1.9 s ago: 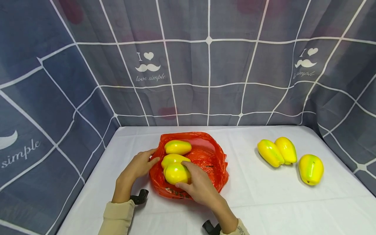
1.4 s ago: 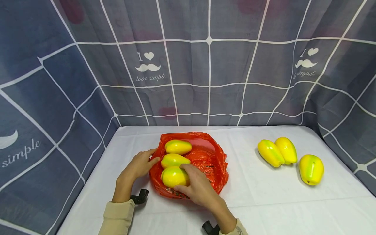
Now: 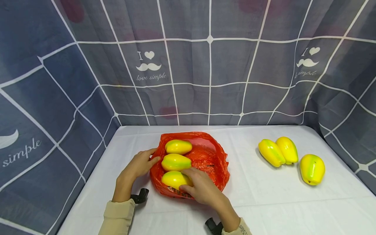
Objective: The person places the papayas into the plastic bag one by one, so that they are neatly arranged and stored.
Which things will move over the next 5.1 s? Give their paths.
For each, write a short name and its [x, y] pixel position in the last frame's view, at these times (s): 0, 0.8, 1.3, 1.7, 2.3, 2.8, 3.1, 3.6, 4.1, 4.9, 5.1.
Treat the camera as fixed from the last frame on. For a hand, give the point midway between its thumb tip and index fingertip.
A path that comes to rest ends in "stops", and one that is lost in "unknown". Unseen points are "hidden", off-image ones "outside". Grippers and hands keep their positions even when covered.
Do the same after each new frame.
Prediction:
right hand: [177, 182] [177, 180] [177, 183] [178, 182] [198, 166] [222, 155] [238, 153] [242, 154] [246, 153] [257, 147] [265, 145]

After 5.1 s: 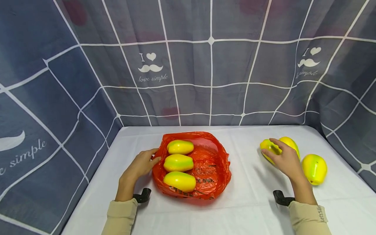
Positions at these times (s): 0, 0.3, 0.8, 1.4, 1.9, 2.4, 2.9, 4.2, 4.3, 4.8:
yellow papaya: [272, 153] [272, 153] [270, 158] [269, 161] [268, 161] [268, 161] [265, 162] [236, 152] [231, 153] [200, 152]
right hand: [267, 145] [271, 144] [268, 151] [267, 156] [266, 158] [266, 158] [263, 159] [234, 152] [230, 153] [198, 154]

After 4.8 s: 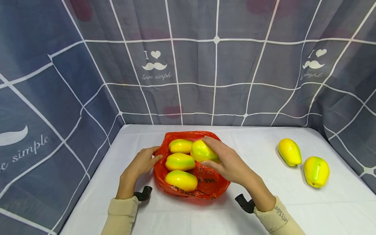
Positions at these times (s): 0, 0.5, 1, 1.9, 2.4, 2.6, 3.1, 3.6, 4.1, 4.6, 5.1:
yellow papaya: [204, 152] [197, 151] [202, 150] [204, 150] [204, 151] [204, 151] [205, 150] stops
right hand: [201, 154] [194, 152] [198, 152] [203, 150] [203, 149] [203, 149] [204, 148] [203, 149] [209, 152] [217, 155] [220, 154]

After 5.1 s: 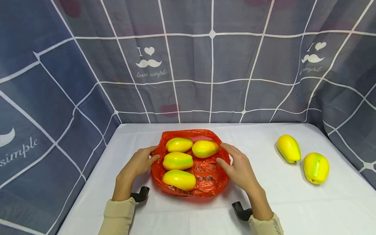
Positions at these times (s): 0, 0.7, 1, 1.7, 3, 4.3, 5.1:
right hand: [218, 153] [178, 150] [174, 149] [174, 153] [188, 145] [259, 159] [287, 145]

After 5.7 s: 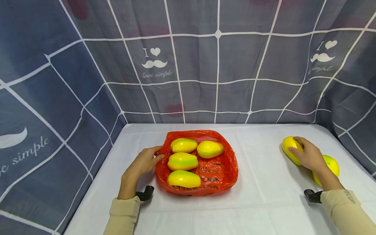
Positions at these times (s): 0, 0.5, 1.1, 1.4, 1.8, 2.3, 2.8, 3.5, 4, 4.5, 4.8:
yellow papaya: [294, 151] [293, 151] [290, 151] [290, 151] [290, 151] [285, 147] [268, 146] [254, 147] [225, 150] [209, 153] [208, 158]
right hand: [293, 142] [295, 145] [288, 147] [290, 147] [288, 148] [286, 144] [268, 142] [254, 145] [224, 149] [207, 156] [207, 160]

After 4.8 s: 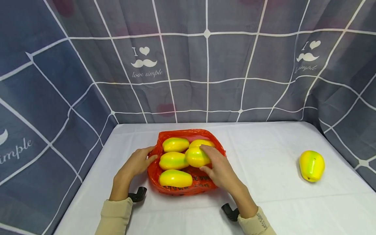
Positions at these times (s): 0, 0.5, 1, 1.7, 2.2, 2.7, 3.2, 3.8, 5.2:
right hand: [198, 159] [202, 161] [202, 160] [204, 162] [204, 161] [203, 163] [202, 165] [202, 164] [219, 151]

